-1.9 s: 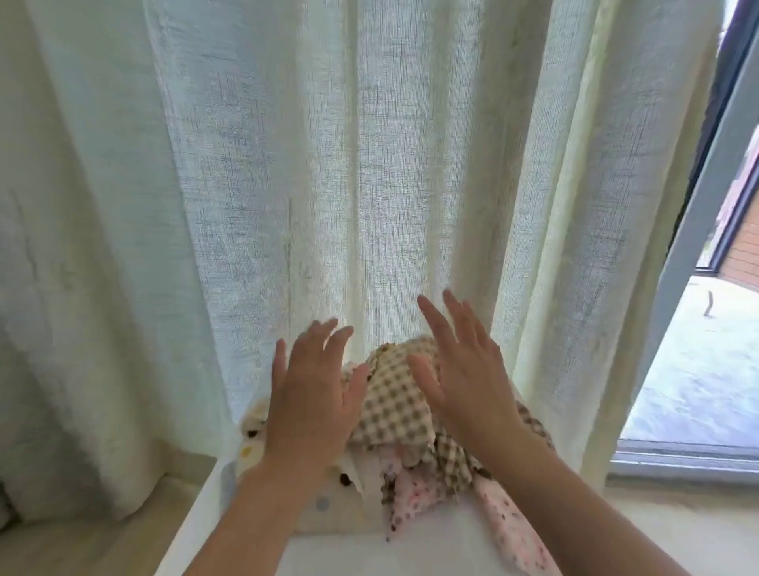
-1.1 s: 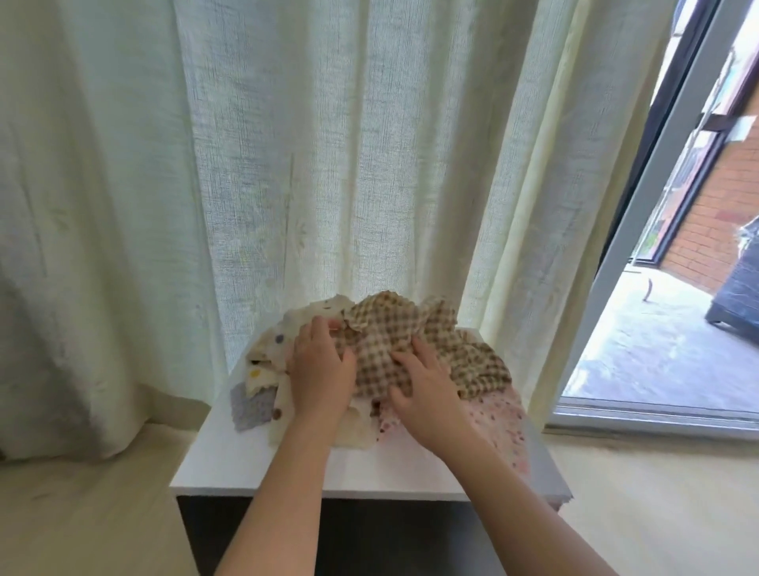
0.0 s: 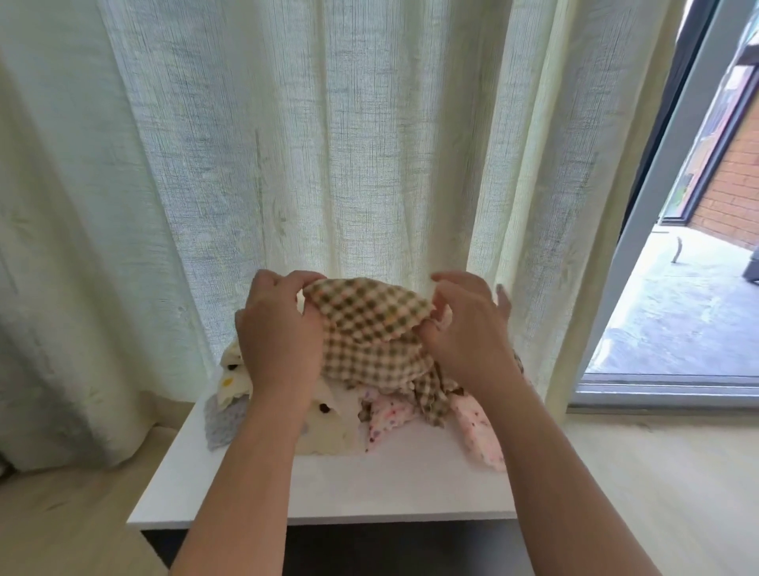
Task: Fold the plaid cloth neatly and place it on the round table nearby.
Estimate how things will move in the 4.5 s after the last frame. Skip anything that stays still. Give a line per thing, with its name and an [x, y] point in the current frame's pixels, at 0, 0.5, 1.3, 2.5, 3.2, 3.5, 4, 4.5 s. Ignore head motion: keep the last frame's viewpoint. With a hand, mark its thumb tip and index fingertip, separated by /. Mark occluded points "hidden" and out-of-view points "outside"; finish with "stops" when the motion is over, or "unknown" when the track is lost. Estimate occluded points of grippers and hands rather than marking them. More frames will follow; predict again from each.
brown plaid cloth: [368, 330] [341, 359] [346, 307] [369, 348] [352, 382] [383, 358] [376, 356] [395, 364]
left hand: [300, 292]/[319, 273] [305, 271]/[309, 252] [280, 221]/[308, 203] [280, 289]/[292, 279] [352, 272]/[357, 271] [383, 318]/[368, 299] [350, 295]/[347, 286] [368, 298]/[380, 282]
right hand: [418, 316]/[427, 324] [406, 323]/[415, 384] [401, 313]/[375, 310] [453, 313]/[448, 306] [396, 336]/[398, 285] [399, 299]/[389, 305] [426, 311]/[396, 307] [437, 295]/[423, 268]

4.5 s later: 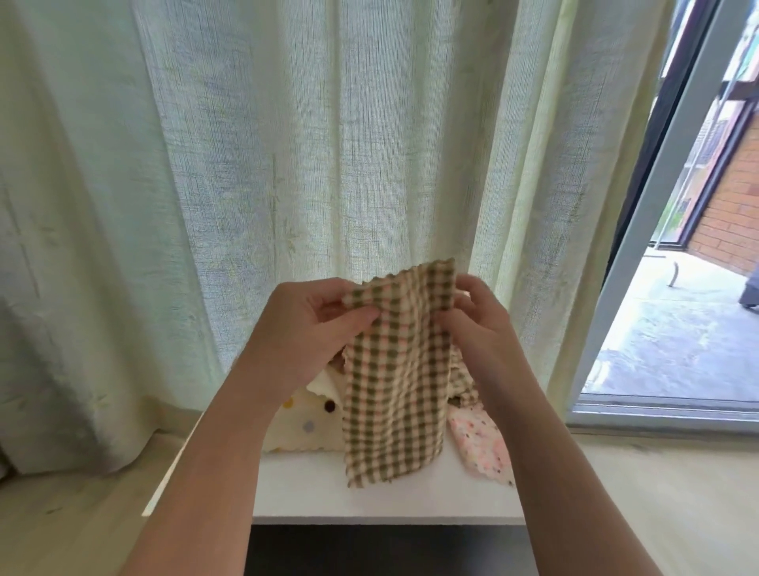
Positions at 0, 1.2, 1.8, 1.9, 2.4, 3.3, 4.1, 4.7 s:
brown plaid cloth: [397, 372] [375, 377] [421, 362] [422, 365] [411, 381] [400, 368] [410, 375] [386, 380]
left hand: [374, 312]/[386, 299] [366, 306]/[356, 284] [405, 323]/[404, 321] [400, 334]/[403, 329] [384, 338]/[385, 330] [379, 350]/[382, 335] [394, 355]/[400, 333] [389, 351]/[381, 339]
right hand: [436, 311]/[424, 286] [443, 320]/[463, 318] [470, 286]/[459, 289] [474, 288]/[457, 295] [435, 313]/[415, 318] [418, 334]/[420, 329] [430, 327]/[430, 311] [414, 334]/[419, 330]

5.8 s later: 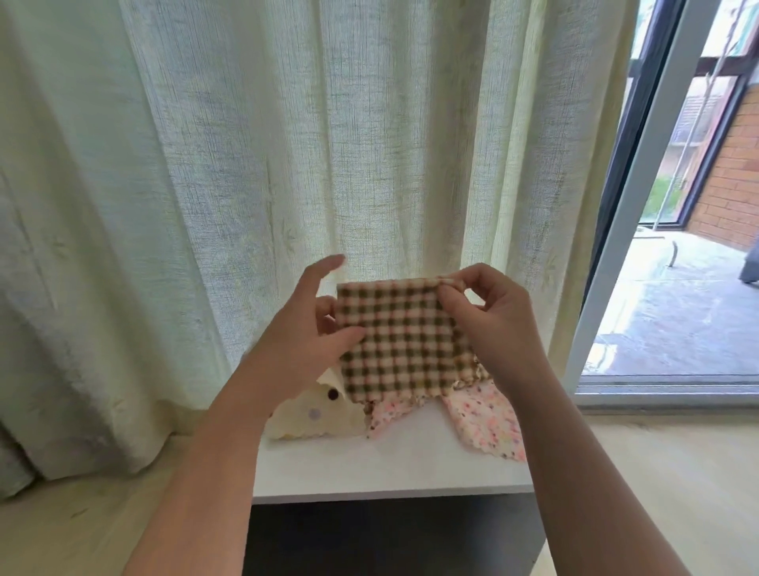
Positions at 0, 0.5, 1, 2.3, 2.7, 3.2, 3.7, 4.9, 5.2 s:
brown plaid cloth: [401, 340] [405, 334] [382, 367] [372, 488] [385, 434] [376, 296] outside outside outside
left hand: [363, 329]/[359, 274] [363, 291]/[362, 320] [364, 322]/[348, 317] [376, 472]/[354, 459] [358, 441]/[346, 420] [374, 265]/[366, 260] outside outside outside
right hand: [437, 287]/[445, 296] [455, 293]/[434, 301] [446, 323]/[411, 334] [398, 458]/[400, 466] [404, 399]/[409, 402] [401, 283]/[399, 276] outside outside outside

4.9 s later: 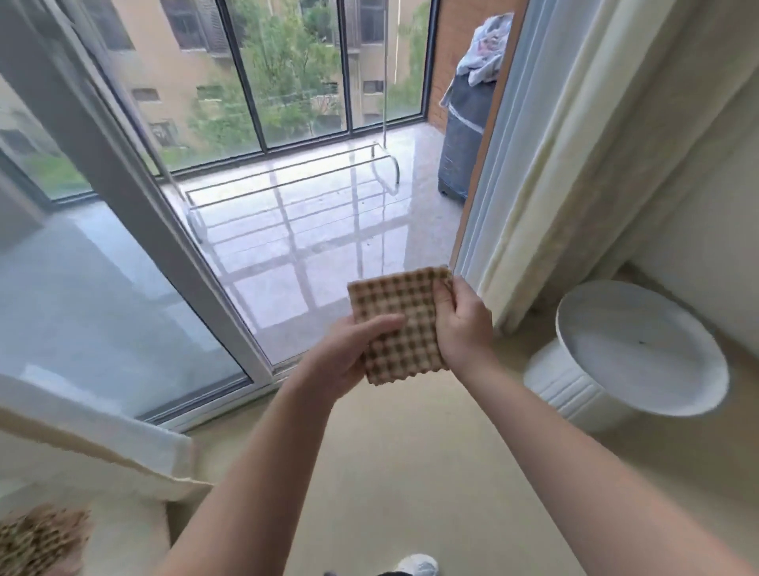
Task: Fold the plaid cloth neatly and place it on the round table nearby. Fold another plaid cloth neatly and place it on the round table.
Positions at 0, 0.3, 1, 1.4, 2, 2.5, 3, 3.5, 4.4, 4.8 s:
brown plaid cloth: [403, 324] [551, 295] [672, 301] [628, 325] [603, 335] [609, 332] [609, 332] [609, 332] hidden hidden
left hand: [403, 322]/[409, 322] [538, 279]/[534, 291] [638, 294]/[649, 302] [605, 318]/[610, 321] [604, 347]/[589, 331] [671, 304]/[655, 291] outside/[758, 360] [508, 548]/[485, 525] outside outside
right hand: [439, 279]/[434, 301] [581, 257]/[573, 275] [682, 282]/[689, 295] [634, 314]/[636, 321] [615, 336]/[598, 322] [679, 293]/[658, 278] outside/[742, 341] [524, 485]/[491, 454] outside outside

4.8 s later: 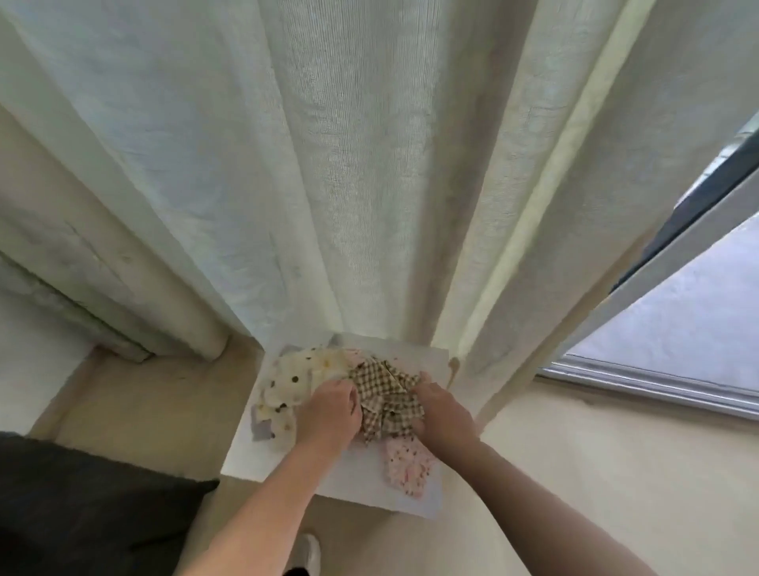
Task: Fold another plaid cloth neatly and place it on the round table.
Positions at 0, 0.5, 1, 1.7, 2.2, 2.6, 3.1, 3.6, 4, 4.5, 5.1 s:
brown plaid cloth: [385, 398] [372, 398] [366, 400] [352, 404] [347, 428] [338, 454] [339, 452] [342, 445] [351, 467] [349, 462] [354, 453]
left hand: [357, 397]/[356, 394] [355, 386]/[355, 379] [337, 364]/[347, 365] [307, 372]/[316, 371] [332, 408]/[332, 412] [307, 403]/[314, 421] [310, 406]/[318, 405] [304, 404]/[307, 408] [283, 413]/[289, 443] [283, 412]/[276, 426] [289, 408]/[293, 422]
right hand: [412, 412]/[409, 390] [382, 385]/[385, 371] [399, 374]/[393, 376] [400, 379]/[395, 380] [380, 424]/[379, 414] [372, 457]/[379, 439] [370, 440]/[362, 446] [384, 438]/[378, 430] [412, 462]/[393, 482] [415, 454]/[403, 466] [413, 450]/[408, 451]

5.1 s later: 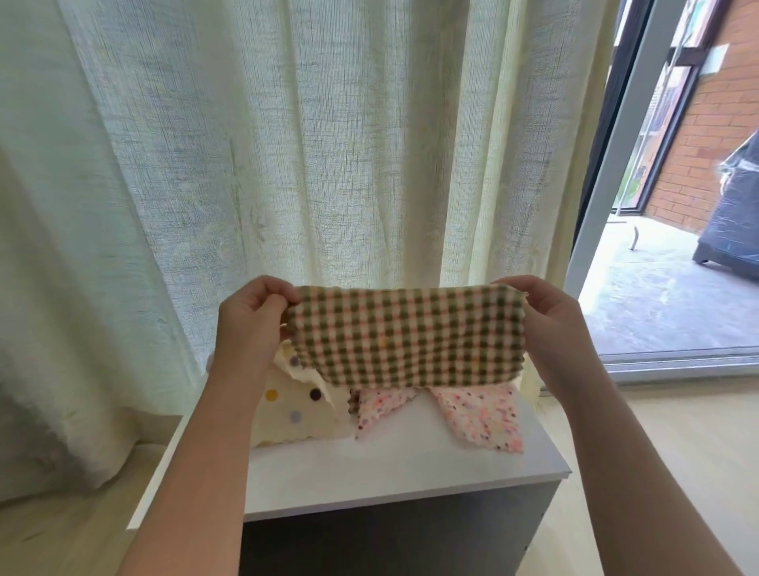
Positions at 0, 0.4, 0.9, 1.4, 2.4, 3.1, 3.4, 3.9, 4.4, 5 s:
brown plaid cloth: [406, 336] [404, 330] [405, 362] [419, 349] [411, 354] [386, 370] [423, 354] [400, 351] [412, 346] [408, 353]
left hand: [281, 302]/[296, 298] [322, 286]/[301, 243] [408, 307]/[388, 277] [392, 304]/[386, 309] [379, 267]/[360, 281] [361, 271]/[378, 278] [383, 294]/[391, 304] [376, 296]/[342, 265] [396, 330]/[401, 333] [382, 312]/[391, 297]
right hand: [492, 298]/[489, 290] [505, 331]/[481, 302] [422, 305]/[421, 315] [446, 291]/[443, 292] [469, 262]/[456, 279] [439, 294]/[417, 310] [448, 289]/[425, 295] [430, 310]/[448, 273] [428, 307]/[429, 293] [423, 319]/[448, 303]

